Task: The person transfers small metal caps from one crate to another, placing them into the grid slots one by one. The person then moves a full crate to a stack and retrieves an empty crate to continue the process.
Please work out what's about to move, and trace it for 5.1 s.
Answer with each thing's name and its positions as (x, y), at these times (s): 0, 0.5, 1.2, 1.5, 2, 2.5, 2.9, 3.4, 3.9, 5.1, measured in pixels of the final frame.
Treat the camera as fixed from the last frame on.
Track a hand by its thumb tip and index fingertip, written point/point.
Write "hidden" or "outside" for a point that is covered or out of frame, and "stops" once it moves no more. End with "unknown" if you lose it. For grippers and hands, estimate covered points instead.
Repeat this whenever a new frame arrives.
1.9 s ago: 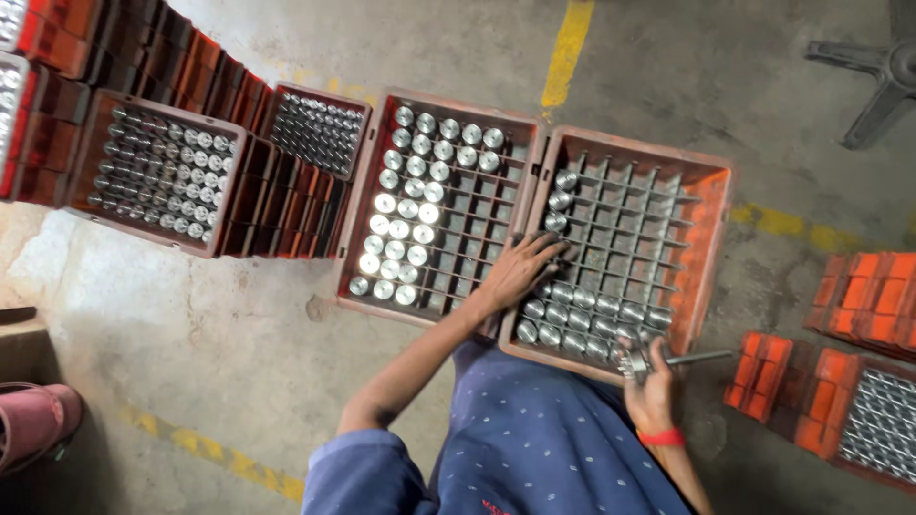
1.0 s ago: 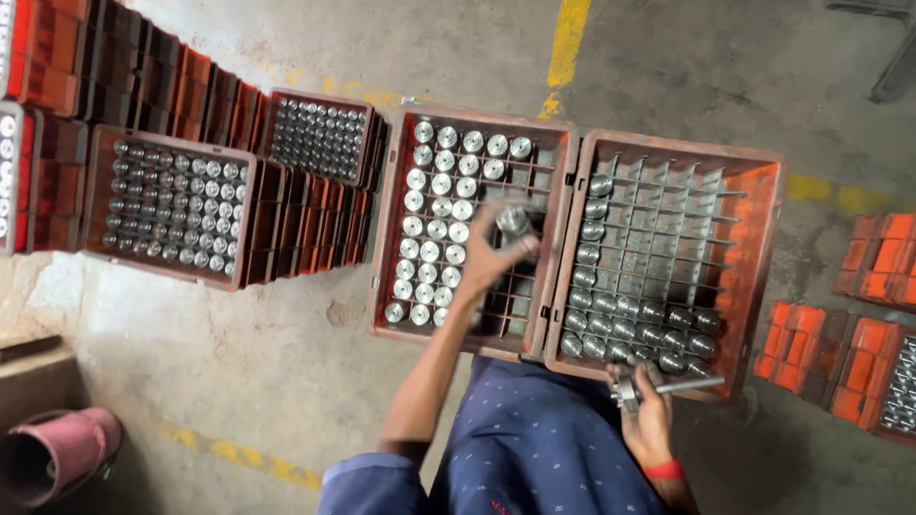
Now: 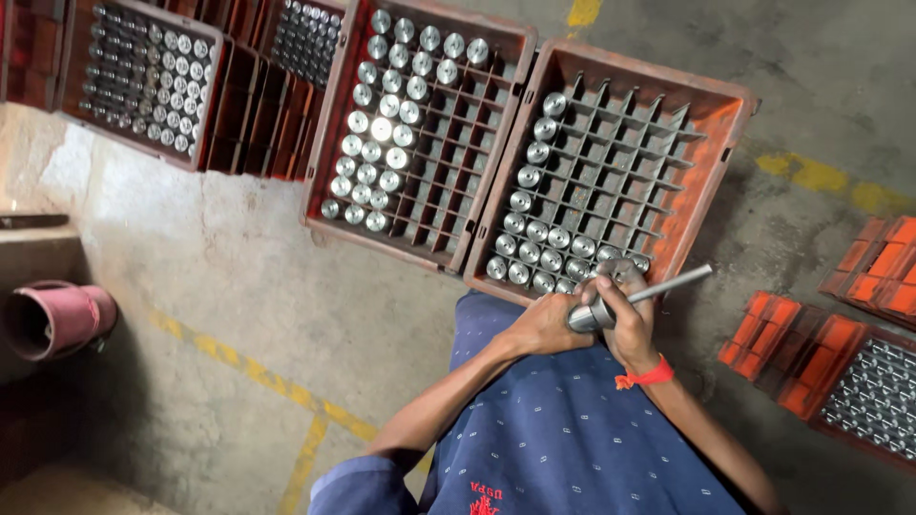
metal gauge tool with rod handle: (618, 303) (669, 285) (642, 303) (620, 312) (597, 252) (614, 266) (648, 278) (643, 308) (625, 307) (652, 270)
small metal cap: (582, 319) (567, 96) (564, 73) stops
small metal cap: (447, 72) (447, 72) (447, 72) (432, 76) (533, 258) (558, 280) (539, 205) stops
small metal cap: (477, 50) (477, 50) (477, 50) (477, 50) (477, 50) (477, 50) (477, 50) (476, 46) (466, 92) (550, 180)
left hand: (591, 341)/(587, 319) (568, 119)/(563, 69) (467, 77)/(443, 48) (457, 90)/(435, 61) (544, 276)/(543, 250) (573, 306)/(566, 272) (526, 226)/(552, 200) (492, 65)/(473, 28) (495, 121)/(490, 102) (534, 201)/(566, 169)
right hand: (604, 280)/(602, 270) (674, 256)/(675, 250) (659, 275)/(635, 280) (625, 286)/(610, 286) (588, 226)/(588, 222) (608, 241)/(609, 236) (652, 253)/(655, 245) (656, 282)/(632, 287) (629, 283)/(621, 278) (653, 243)/(655, 235)

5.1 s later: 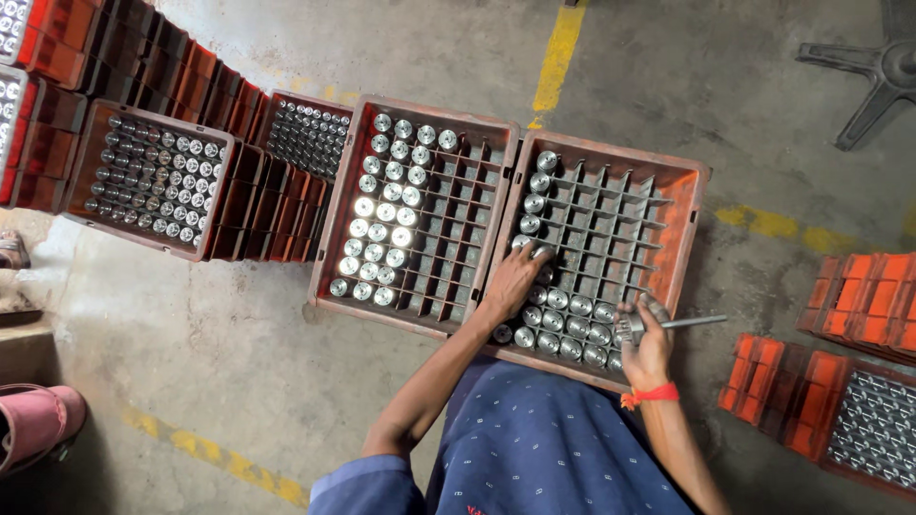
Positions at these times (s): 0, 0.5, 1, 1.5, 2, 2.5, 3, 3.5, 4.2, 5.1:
metal gauge tool with rod handle: (646, 328) (654, 366) (617, 372) (588, 320) (614, 326) (663, 327) (649, 339) (624, 345) (631, 333) (661, 328)
small metal cap: (448, 139) (451, 141) (438, 169) (553, 337) (583, 342) (550, 227) stops
small metal cap: (386, 276) (386, 276) (386, 276) (386, 276) (386, 276) (386, 276) (384, 275) (373, 279) (575, 326) (569, 289)
left hand: (528, 270)/(554, 241) (462, 158)/(439, 130) (458, 183)/(436, 162) (557, 353)/(554, 328) (590, 364)/(591, 330) (538, 237)/(562, 212) (401, 287)/(383, 255) (392, 285)/(368, 264) (601, 348)/(594, 338) (566, 301)/(563, 269)
right hand: (642, 302)/(643, 295) (668, 339)/(646, 344) (614, 349)/(604, 345) (576, 300)/(577, 294) (598, 306)/(596, 298) (663, 300)/(665, 293) (659, 308)/(641, 312) (620, 322)/(609, 325) (624, 308)/(620, 302) (658, 306)/(660, 299)

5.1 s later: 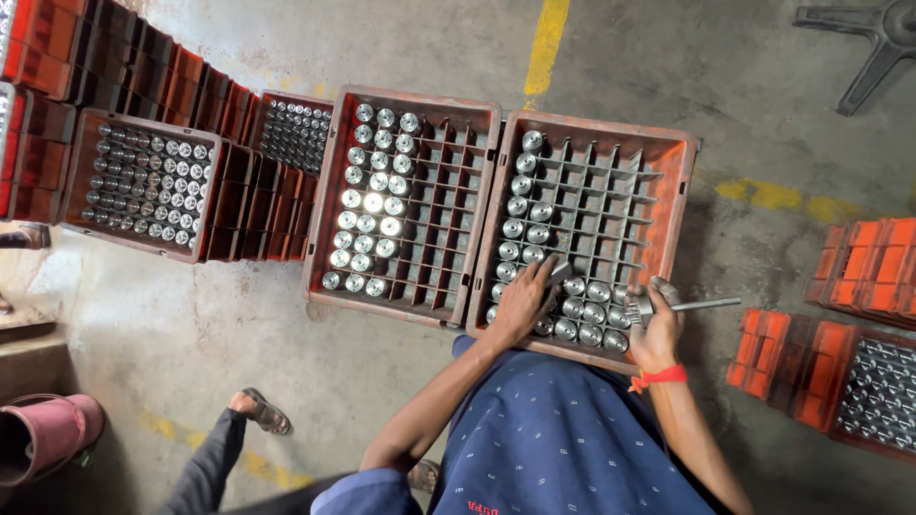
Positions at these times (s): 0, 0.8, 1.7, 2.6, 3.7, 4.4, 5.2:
metal gauge tool with rod handle: (654, 308) (615, 317) (605, 304) (652, 328) (594, 301) (690, 317) (616, 323)
small metal cap: (375, 286) (371, 284) (568, 324) (581, 264) stops
small metal cap: (385, 248) (385, 248) (385, 248) (385, 248) (543, 314) (601, 272) (606, 269)
left hand: (557, 284)/(552, 253) (389, 286)/(373, 269) (573, 342)/(571, 313) (514, 287)/(523, 262) (553, 328)/(549, 308) (592, 298)/(599, 263) (408, 232)/(389, 213)
right hand: (651, 285)/(652, 278) (616, 293)/(602, 303) (594, 283)/(595, 278) (660, 302)/(652, 301) (581, 281)/(582, 277) (687, 296)/(690, 290) (623, 301)/(605, 310)

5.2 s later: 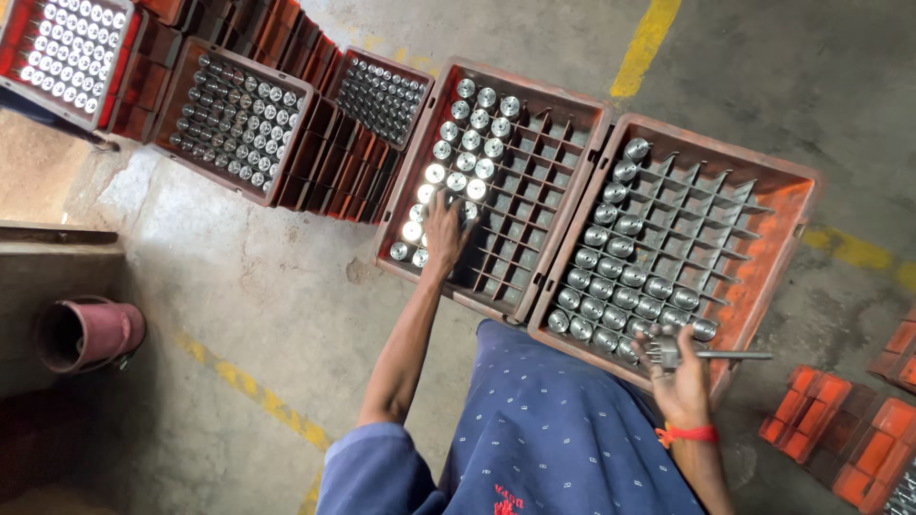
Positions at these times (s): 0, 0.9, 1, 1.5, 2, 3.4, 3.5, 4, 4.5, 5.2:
metal gauge tool with rod handle: (677, 353) (667, 354) (678, 354) (755, 375) (721, 365) (719, 353) (748, 361) (730, 383) (681, 371) (660, 345)
small metal cap: (467, 210) (634, 362) (643, 367) (708, 309) stops
small metal cap: (477, 189) (477, 189) (477, 189) (477, 189) (476, 186) (645, 341) (639, 299) (643, 255) stops
small metal cap: (484, 169) (484, 169) (484, 169) (484, 169) (484, 169) (484, 169) (484, 169) (484, 169) (484, 172) (623, 354)
left hand: (478, 216)/(463, 194) (641, 385)/(635, 353) (654, 394)/(650, 365) (674, 330)/(713, 305) (483, 194)/(466, 167) (649, 364)/(640, 327) (640, 319)/(632, 282) (564, 230)/(568, 213) (495, 177)/(473, 155) (627, 375)/(628, 347)
right hand: (690, 332)/(668, 338) (651, 328)/(652, 321) (667, 330)/(667, 323) (761, 350)/(761, 340) (740, 337)/(721, 337) (717, 327)/(720, 323) (752, 337)/(757, 332) (744, 357)/(734, 352) (689, 351)/(671, 352) (652, 322)/(653, 313)

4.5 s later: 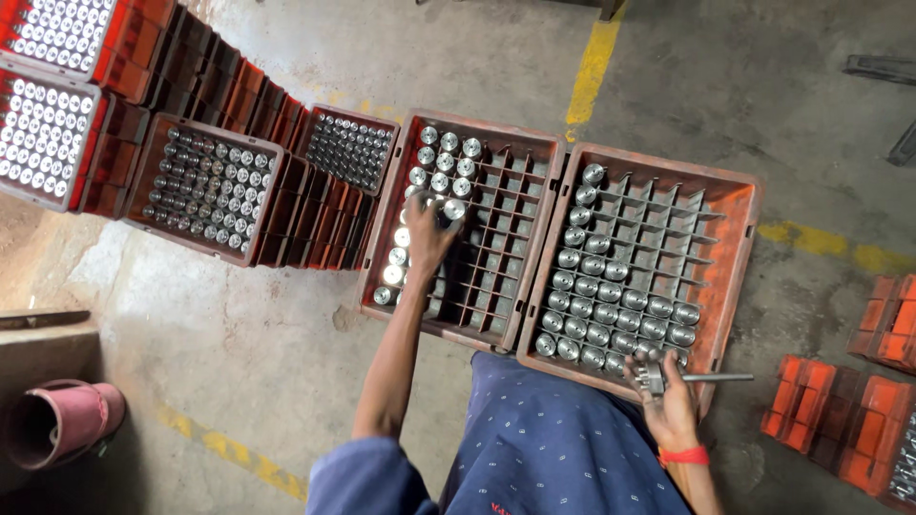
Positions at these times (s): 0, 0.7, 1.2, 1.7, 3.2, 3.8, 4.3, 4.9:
metal gauge tool with rod handle: (668, 378) (644, 355) (739, 371) (713, 382) (655, 351) (744, 368) (721, 377) (664, 372)
small metal cap: (454, 210) (611, 368) (623, 325) (638, 277) stops
small metal cap: (410, 280) (410, 280) (410, 280) (410, 280) (620, 366) (656, 288) (662, 283) (662, 283)
small metal cap: (403, 299) (403, 299) (403, 299) (403, 299) (403, 299) (403, 299) (403, 299) (383, 300)
left hand: (465, 214)/(442, 196) (617, 389)/(615, 361) (636, 341)/(615, 306) (582, 311)/(591, 288) (623, 385)/(621, 358) (633, 310)/(650, 274) (468, 304)/(469, 278) (399, 306)/(385, 285)
right hand: (673, 357)/(656, 361) (633, 333)/(633, 325) (740, 347)/(739, 339) (723, 356)/(716, 352) (646, 328)/(647, 324) (746, 345)/(748, 341) (740, 350)/(720, 356) (660, 344)/(649, 349)

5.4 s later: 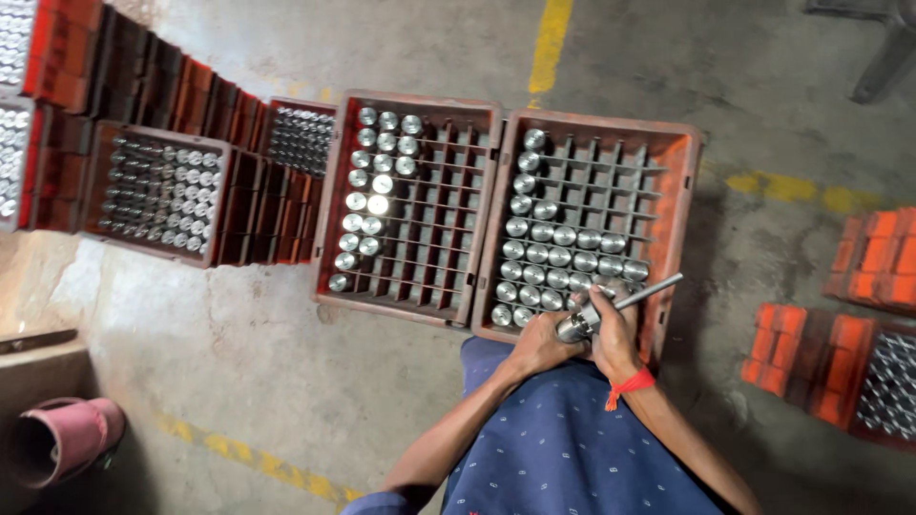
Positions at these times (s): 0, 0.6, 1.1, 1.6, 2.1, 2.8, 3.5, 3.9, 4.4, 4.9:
metal gauge tool with rod handle: (605, 310) (704, 322) (692, 332) (618, 318) (598, 295) (680, 309) (679, 328) (622, 321) (603, 304) (645, 321)
small metal cap: (572, 329) (632, 251) (638, 247) stops
small metal cap: (345, 260) (345, 260) (345, 260) (335, 264) (525, 297) (575, 279) (559, 215) stops
small metal cap: (338, 282) (338, 282) (338, 282) (338, 282) (338, 282) (338, 282) (338, 282) (341, 278) (527, 293) (611, 340)
left hand: (581, 351)/(576, 328) (614, 282)/(625, 236) (429, 280)/(419, 247) (349, 273)/(325, 263) (541, 309)/(531, 285) (590, 293)/(573, 261) (388, 268)/(377, 245) (348, 282)/(330, 272) (541, 303)/(531, 282) (623, 367)/(609, 344)
right hand: (594, 288)/(594, 284) (703, 299)/(706, 292) (711, 307)/(688, 310) (616, 294)/(602, 305) (584, 277)/(581, 270) (678, 284)/(681, 278) (695, 302)/(673, 307) (623, 298)/(610, 308) (591, 282)/(588, 278) (633, 302)/(631, 293)

